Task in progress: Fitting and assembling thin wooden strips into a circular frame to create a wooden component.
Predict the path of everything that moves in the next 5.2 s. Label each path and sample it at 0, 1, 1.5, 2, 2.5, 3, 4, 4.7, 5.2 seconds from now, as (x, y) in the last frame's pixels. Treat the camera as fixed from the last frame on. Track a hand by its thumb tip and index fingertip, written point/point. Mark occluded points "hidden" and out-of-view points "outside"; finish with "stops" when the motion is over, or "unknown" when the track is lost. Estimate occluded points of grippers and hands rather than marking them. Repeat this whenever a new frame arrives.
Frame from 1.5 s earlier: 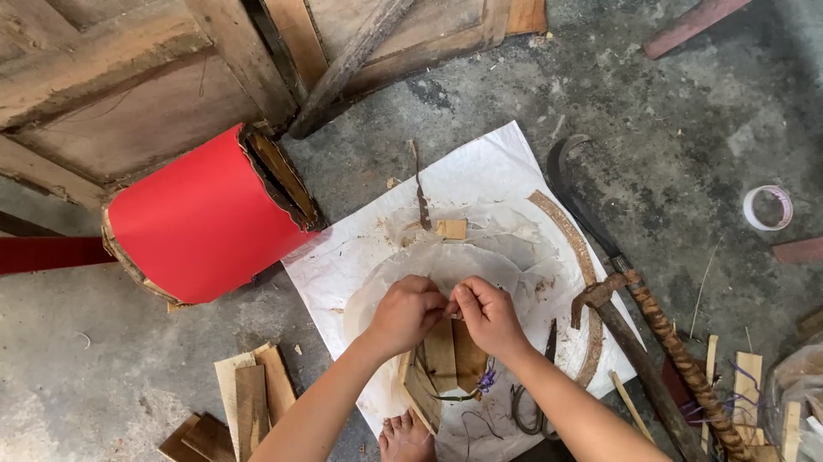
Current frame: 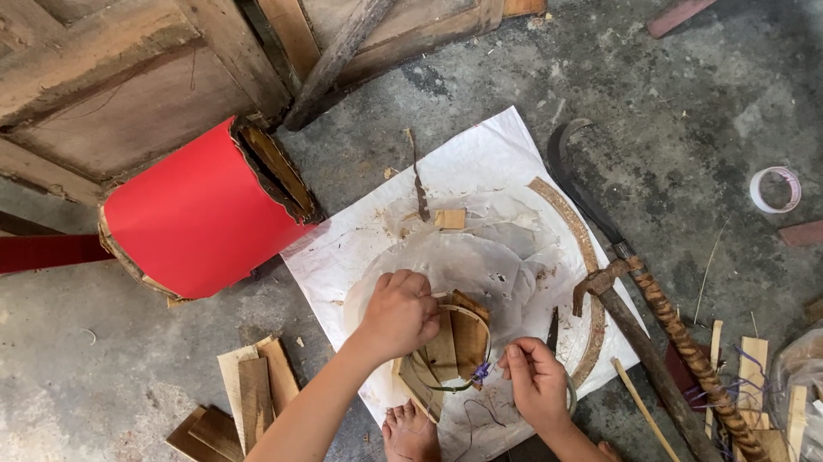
right hand: (511, 353)/(505, 350) (485, 359)/(474, 352) (445, 331)/(435, 325) (441, 334)/(439, 334) (435, 334)/(438, 331) (438, 335)/(438, 327) (441, 332)/(440, 330) (445, 333)/(444, 324) (446, 328)/(442, 323)

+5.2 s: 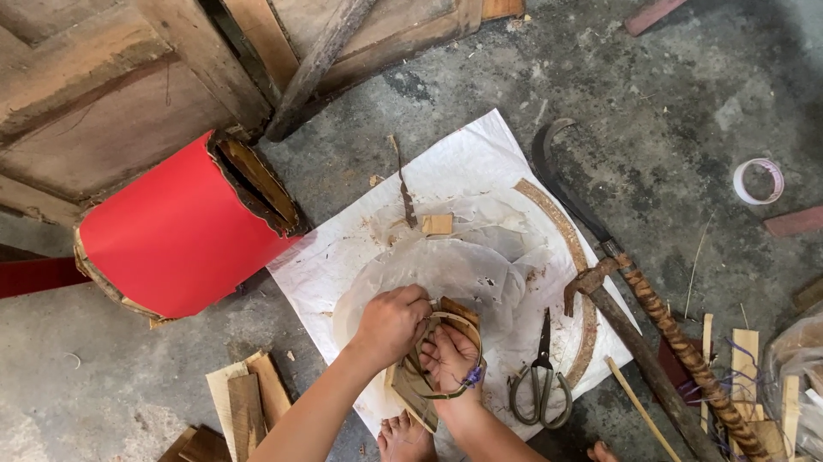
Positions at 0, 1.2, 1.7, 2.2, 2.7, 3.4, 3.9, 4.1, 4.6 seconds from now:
left hand: (423, 314)/(422, 315) (422, 316)/(420, 317) (424, 314)/(420, 318) (418, 327)/(422, 318) (431, 308)/(432, 307) (435, 305)/(433, 295) (425, 300)/(424, 286) (430, 299)/(428, 291) (434, 294)/(429, 293)
right hand: (440, 333)/(436, 327) (436, 331)/(434, 325) (436, 337)/(436, 325) (435, 330)/(441, 334) (435, 330)/(441, 332) (434, 328)/(441, 327) (445, 371)/(450, 369) (507, 342)/(509, 332) (444, 303)/(441, 301)

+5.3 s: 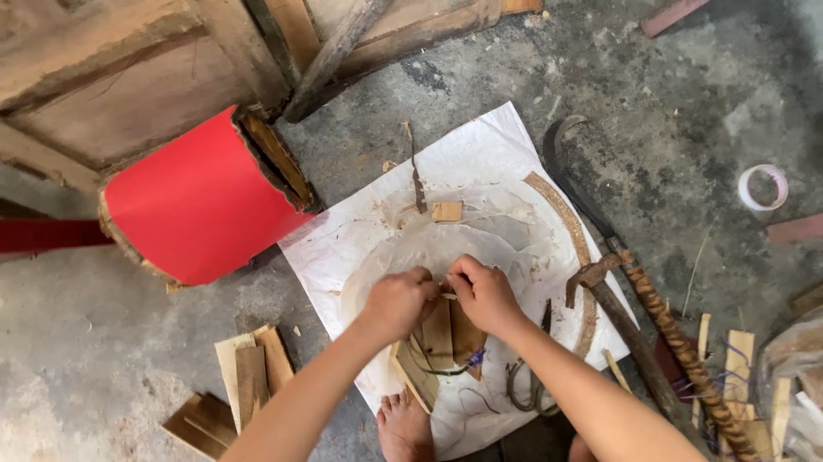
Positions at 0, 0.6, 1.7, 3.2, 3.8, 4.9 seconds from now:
bamboo hoop frame with wooden slats: (441, 340) (432, 335) (459, 338) stops
left hand: (428, 299)/(428, 296) (425, 277)/(430, 283) (424, 364)/(409, 360) (484, 301)/(486, 305) (485, 295)/(491, 308) (468, 318)/(469, 310)
right hand: (453, 275)/(451, 281) (448, 272)/(445, 275) (471, 286)/(467, 288) (481, 287)/(480, 291) (481, 286)/(477, 290) (469, 296)/(468, 294)

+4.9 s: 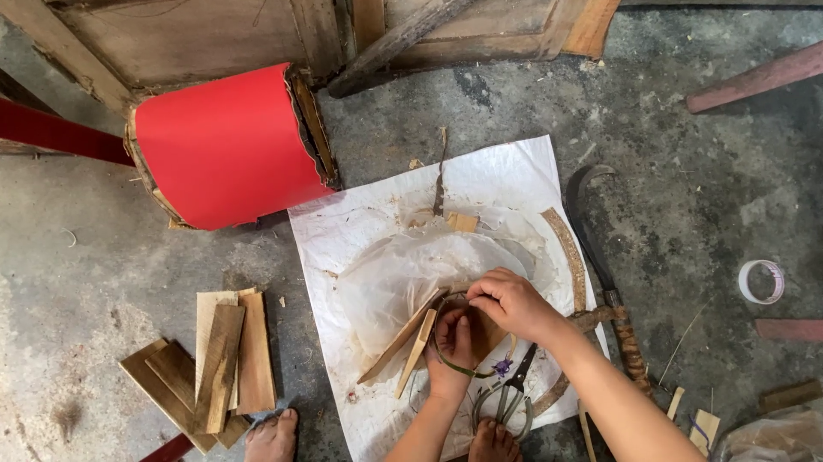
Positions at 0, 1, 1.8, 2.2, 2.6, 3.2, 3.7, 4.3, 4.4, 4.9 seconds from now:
bamboo hoop frame with wooden slats: (451, 338) (451, 336) (450, 335) (451, 336) (452, 335) (452, 334) (463, 337) (463, 340) (463, 339) (468, 344)
left hand: (464, 323)/(466, 316) (468, 307)/(472, 302) (467, 304)/(466, 303) (468, 302)/(472, 311) (467, 307)/(471, 310) (459, 373)/(442, 359) (458, 290)/(458, 294) (468, 294)/(461, 296) (459, 296)/(456, 298) (467, 307)/(465, 303)
right hand: (474, 301)/(473, 300) (489, 300)/(494, 302) (477, 287)/(487, 298) (473, 288)/(486, 300) (475, 287)/(486, 299) (478, 299)/(477, 298) (470, 289)/(477, 293) (475, 296)/(482, 300) (476, 297)/(479, 297) (480, 299)/(482, 303)

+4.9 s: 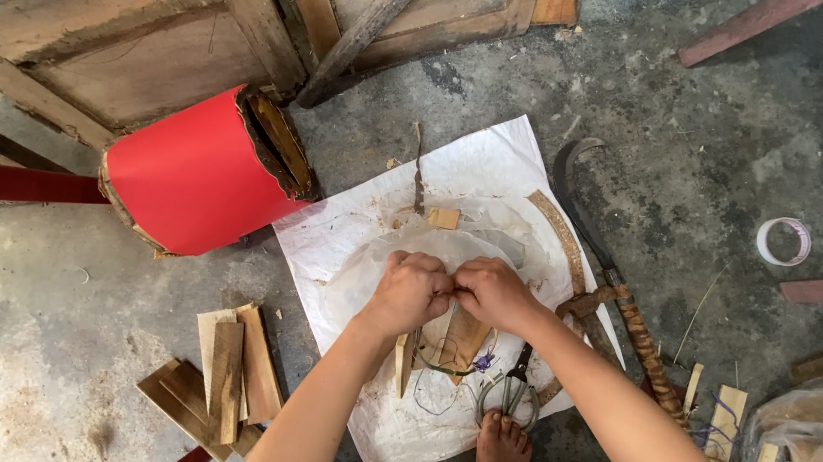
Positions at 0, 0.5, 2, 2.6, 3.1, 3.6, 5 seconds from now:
left hand: (444, 300)/(443, 296) (442, 288)/(440, 290) (426, 296)/(429, 290) (427, 293)/(429, 290) (427, 294)/(428, 290) (426, 293)/(427, 290) (431, 279)/(431, 278)

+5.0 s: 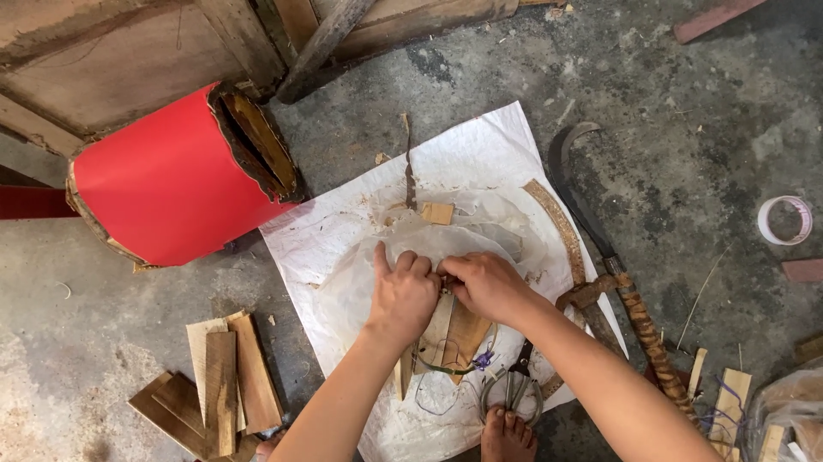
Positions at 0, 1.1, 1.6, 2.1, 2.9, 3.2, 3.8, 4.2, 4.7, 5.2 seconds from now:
left hand: (428, 281)/(428, 279) (432, 278)/(427, 286) (429, 282)/(429, 278) (426, 292)/(432, 285) (423, 309)/(421, 301) (431, 305)/(426, 306) (429, 287)/(434, 290) stops

